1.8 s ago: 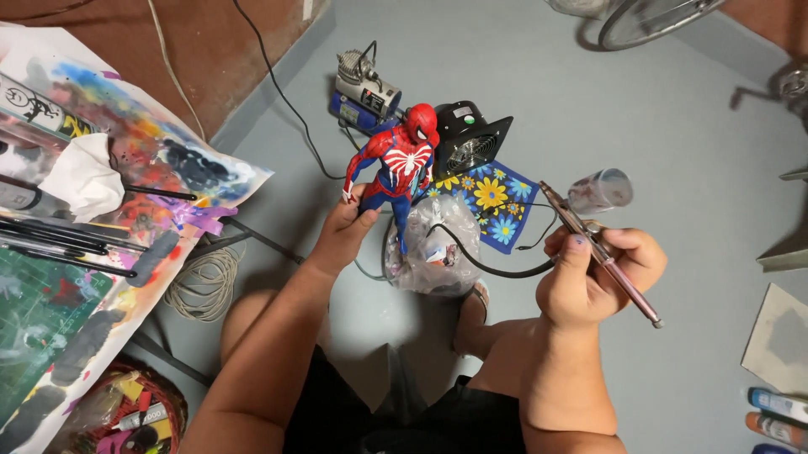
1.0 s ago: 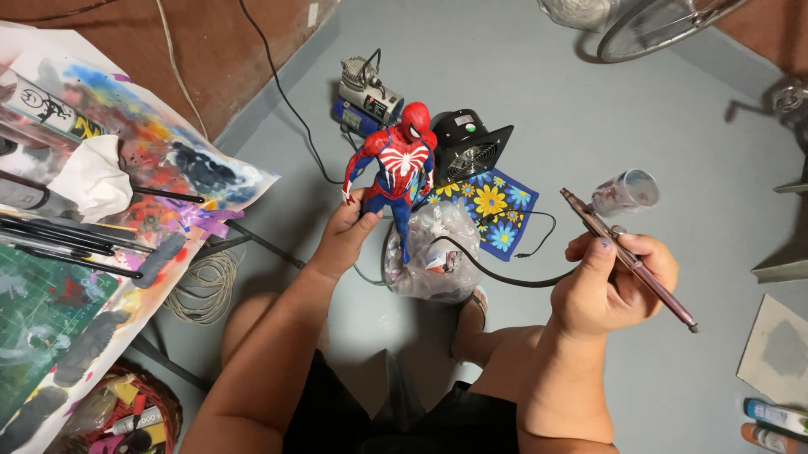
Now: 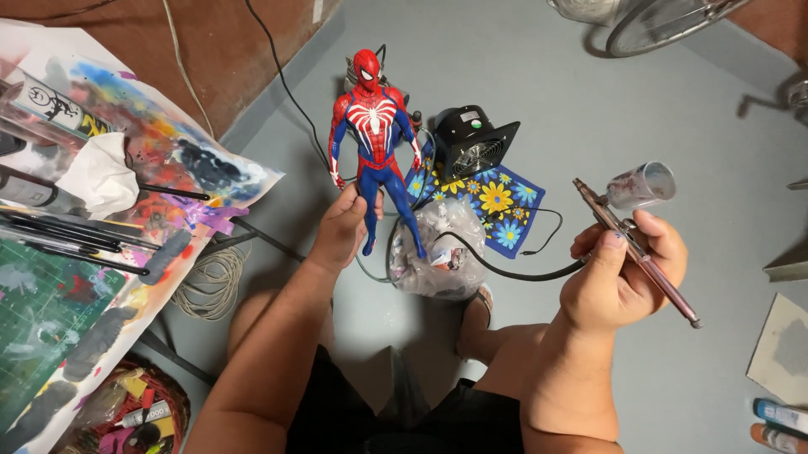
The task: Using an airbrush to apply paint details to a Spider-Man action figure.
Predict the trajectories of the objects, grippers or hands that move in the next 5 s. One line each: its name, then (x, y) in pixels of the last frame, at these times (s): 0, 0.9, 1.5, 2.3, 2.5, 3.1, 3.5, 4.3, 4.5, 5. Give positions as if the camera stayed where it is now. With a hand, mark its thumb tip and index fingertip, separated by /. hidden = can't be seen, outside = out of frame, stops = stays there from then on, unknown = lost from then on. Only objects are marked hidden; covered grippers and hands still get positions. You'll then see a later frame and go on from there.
Spider-Man action figure: (376, 161) (389, 152) (390, 150) (392, 151) (392, 151) (394, 149) (395, 149) (406, 159) stops
airbrush with clear paint cup: (634, 248) (542, 218) (497, 218) (488, 222) (492, 222) (460, 234) (443, 239) (442, 241) (439, 242) (447, 238)
left hand: (368, 198)/(377, 195) (366, 197)/(363, 176) (355, 194)/(360, 175) (356, 191)/(362, 176) (357, 192)/(363, 177) (359, 195)/(364, 174) (358, 193)/(364, 174) (364, 190)/(372, 178) stops
right hand: (617, 237)/(643, 224) (527, 205)/(535, 190) (486, 207)/(495, 201) (476, 209)/(485, 205) (479, 206)/(488, 203) (447, 222)/(453, 221) (429, 227)/(433, 230) (429, 231)/(437, 230) (426, 233)/(433, 232) (435, 228)/(442, 225)

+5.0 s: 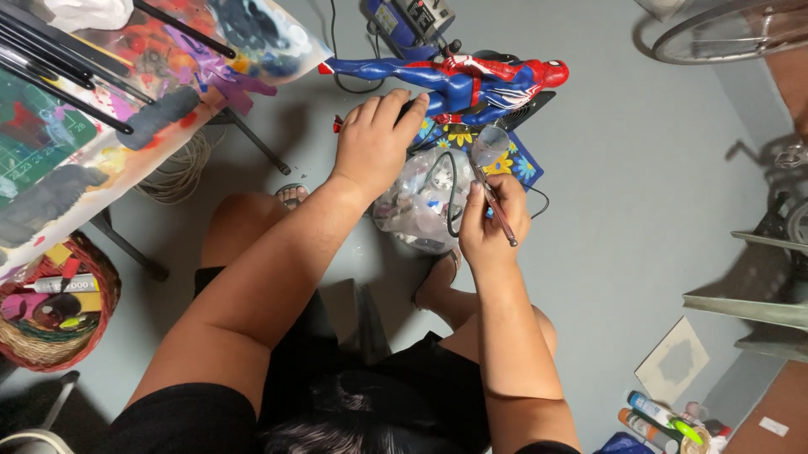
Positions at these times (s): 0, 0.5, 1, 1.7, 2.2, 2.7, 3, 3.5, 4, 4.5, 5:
airbrush with clear paint cup: (490, 198) (485, 200) (529, 201) (523, 202) (554, 191) (528, 195) (530, 195) (559, 192) (520, 197) (548, 190) (519, 194)
left hand: (410, 112)/(422, 102) (411, 114)/(423, 104) (407, 115)/(421, 104) (394, 127)/(420, 97) stops
right hand: (480, 183)/(489, 183) (473, 184)/(480, 187) (521, 180)/(528, 182) (510, 183)/(521, 180) (545, 182)/(560, 180) (518, 185)/(533, 181) (519, 184)/(533, 181) (549, 182)/(564, 182) (509, 185)/(521, 181) (541, 180)/(549, 179) (506, 181)/(515, 180)

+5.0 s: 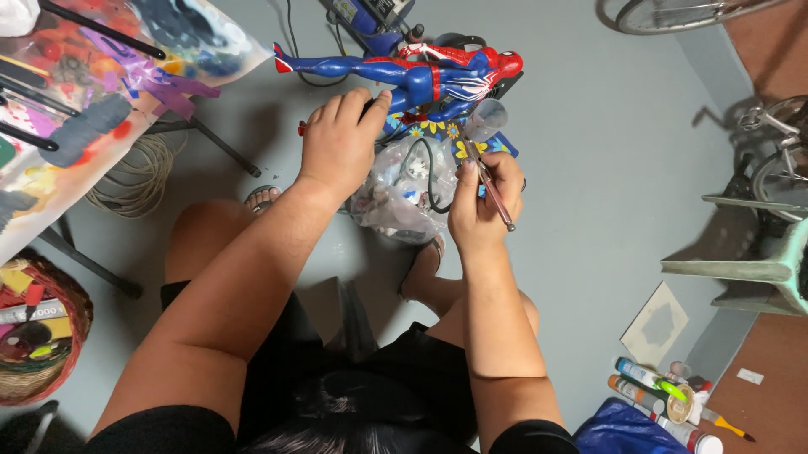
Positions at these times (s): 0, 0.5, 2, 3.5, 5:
airbrush with clear paint cup: (486, 178) (531, 170) (487, 174) (539, 169) (551, 170)
left hand: (356, 124)/(385, 96) (369, 119)/(382, 100) (375, 116)/(388, 106) (372, 118)/(387, 105) (368, 119)/(385, 101)
right hand: (472, 166)/(481, 164) (525, 155)/(534, 156) (481, 159)/(487, 160) (529, 154)/(538, 154) (543, 155)/(555, 155)

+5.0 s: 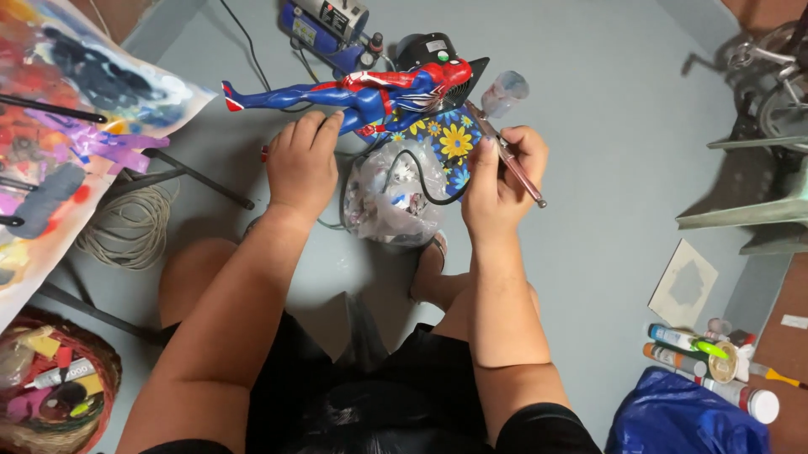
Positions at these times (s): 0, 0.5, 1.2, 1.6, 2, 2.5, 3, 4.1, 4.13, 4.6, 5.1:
Spider-Man action figure: (379, 101) (375, 94) (374, 95) (372, 93) (369, 89) (373, 97) (374, 100) (363, 123) (364, 123) (368, 124) (374, 108)
airbrush with clear paint cup: (502, 153) (500, 155) (503, 156) (504, 157) (502, 159) (534, 149) (544, 147) (570, 177) (570, 177) (563, 175) (546, 170)
right hand: (491, 140)/(503, 137) (486, 138)/(499, 135) (489, 139)/(503, 135) (491, 140)/(505, 136) (486, 143)/(500, 137) (524, 134)/(537, 132) (533, 135)/(546, 130) (546, 166)/(562, 158) (547, 165)/(562, 157) (543, 164)/(556, 157) (526, 154)/(541, 139)

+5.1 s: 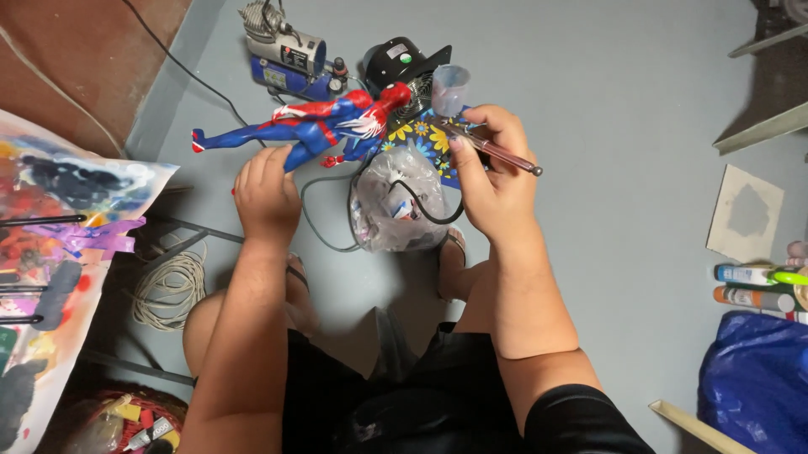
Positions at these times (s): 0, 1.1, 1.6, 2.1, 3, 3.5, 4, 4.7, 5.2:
Spider-Man action figure: (327, 131) (346, 125) (346, 127) (351, 133) (349, 139) stops
airbrush with clear paint cup: (484, 145) (424, 150) (417, 151) (411, 152) (416, 146) (390, 162) (403, 149) (394, 155) (383, 162)
left hand: (288, 160)/(288, 148) (307, 185)/(309, 153) (307, 182)/(309, 152) (313, 188)/(318, 158) (321, 182)/(320, 163) stops
right hand: (459, 136)/(467, 117) (409, 141)/(419, 132) (405, 142)/(412, 133) (400, 143)/(407, 136) (403, 139)/(409, 132) (375, 153)/(382, 146) (393, 142)/(396, 138) (379, 149)/(385, 142) (371, 153)/(375, 148)

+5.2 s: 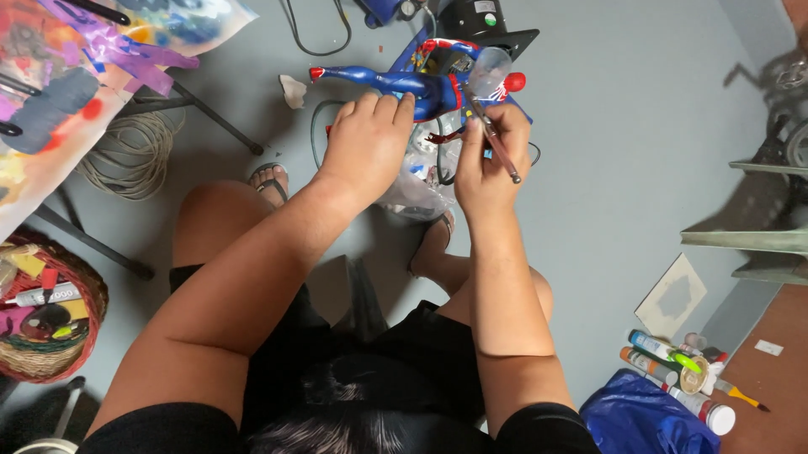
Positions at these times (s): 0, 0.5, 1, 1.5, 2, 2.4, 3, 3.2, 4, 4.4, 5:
Spider-Man action figure: (447, 92) (446, 94) (443, 91) (431, 80) (430, 43) (417, 11) (407, 23) (406, 19) (431, 39) (432, 46) (431, 73)
airbrush with clear paint cup: (490, 132) (483, 137) (496, 135) (511, 141) (566, 159) (572, 156) (568, 159) (560, 163) (539, 168) (546, 167) (562, 167)
left hand: (397, 120)/(407, 101) (396, 119)/(410, 102) (394, 105)/(405, 100) (367, 101)/(395, 81) (373, 85)/(380, 60) (391, 84)/(384, 53) (376, 72)/(393, 60) (377, 70)/(398, 54) (397, 86)/(407, 97) (390, 97)/(419, 110) (394, 111)/(420, 126)
right hand: (481, 116)/(489, 113) (470, 122)/(483, 116) (484, 121)/(496, 116) (496, 131)/(509, 123) (551, 140)/(581, 120) (559, 137)/(579, 120) (551, 140)/(569, 119) (541, 143)/(557, 122) (522, 150)/(540, 144) (531, 146)/(548, 140) (548, 143)/(568, 140)

